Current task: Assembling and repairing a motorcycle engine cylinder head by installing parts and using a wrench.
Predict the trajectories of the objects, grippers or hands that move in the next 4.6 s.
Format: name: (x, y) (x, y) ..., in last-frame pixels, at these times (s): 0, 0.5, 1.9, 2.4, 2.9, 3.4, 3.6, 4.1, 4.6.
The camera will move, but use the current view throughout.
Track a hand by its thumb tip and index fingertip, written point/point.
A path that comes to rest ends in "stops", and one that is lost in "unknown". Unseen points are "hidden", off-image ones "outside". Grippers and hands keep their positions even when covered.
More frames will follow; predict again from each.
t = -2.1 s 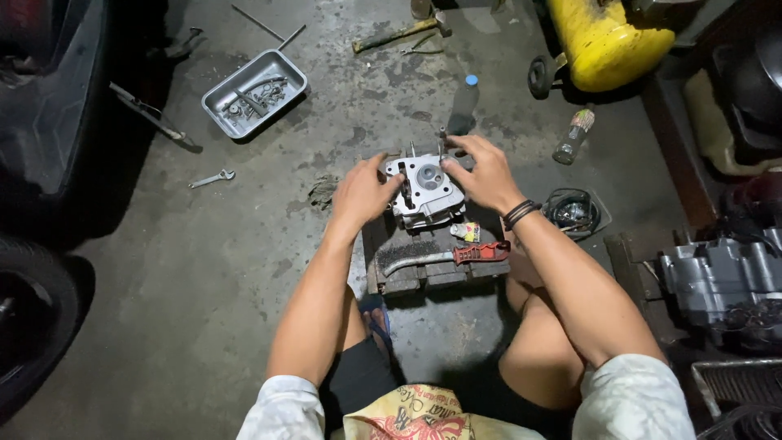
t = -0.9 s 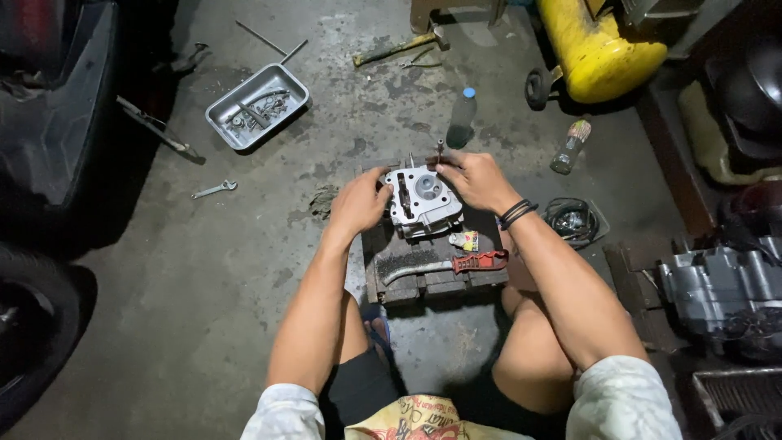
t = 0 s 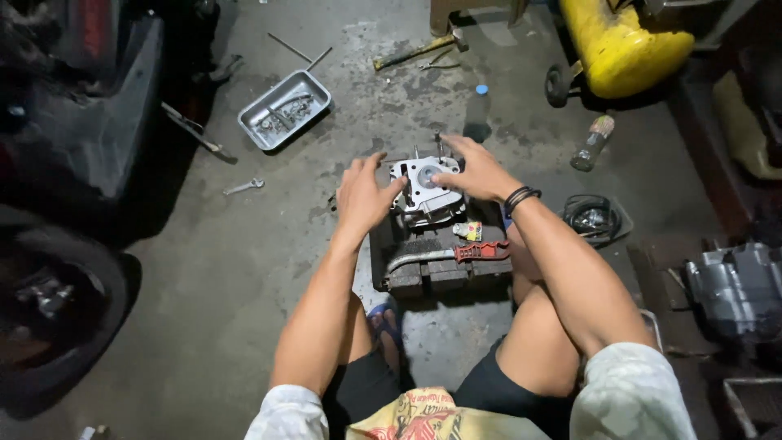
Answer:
left hand: (405, 180)/(382, 156) (364, 185)/(354, 168) (395, 192)/(392, 170) (413, 190)/(398, 162) (437, 191)/(412, 157) stops
right hand: (432, 184)/(441, 139) (445, 153)/(438, 149) (434, 162)/(455, 147) (453, 150)/(451, 140) (452, 156)/(443, 150) (444, 156)/(441, 151) (439, 153)/(433, 148) (440, 149)/(430, 148) (427, 170)/(447, 139)

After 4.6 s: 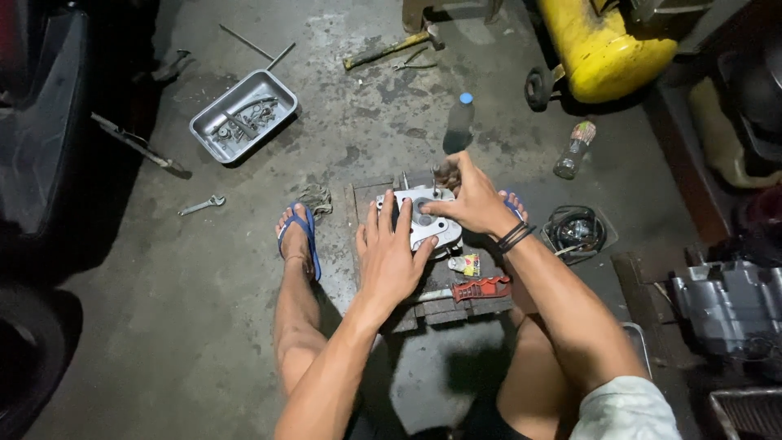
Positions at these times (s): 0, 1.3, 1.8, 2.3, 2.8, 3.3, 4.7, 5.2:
right hand: (422, 209)/(443, 172) (434, 192)/(431, 185) (430, 188)/(442, 182) (433, 201)/(444, 175) (438, 201)/(439, 181) (439, 200)/(443, 179) (430, 193)/(443, 190) (421, 218)/(445, 166)

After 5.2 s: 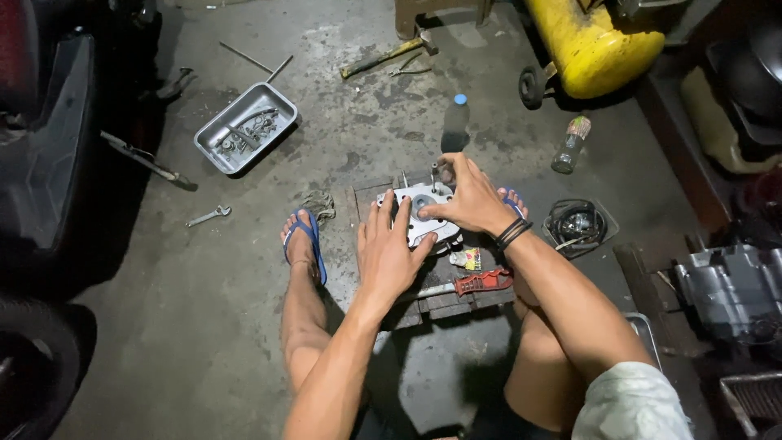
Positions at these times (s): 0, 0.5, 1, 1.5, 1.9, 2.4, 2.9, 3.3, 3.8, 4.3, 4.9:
right hand: (420, 216)/(440, 164) (421, 217)/(434, 162) (422, 213)/(433, 165) (418, 211)/(426, 165) (421, 210)/(433, 176) (422, 210)/(442, 188) (420, 208)/(438, 188) (423, 210)/(440, 189) (419, 204)/(431, 189) (434, 185)/(434, 182) (440, 185)/(427, 180)

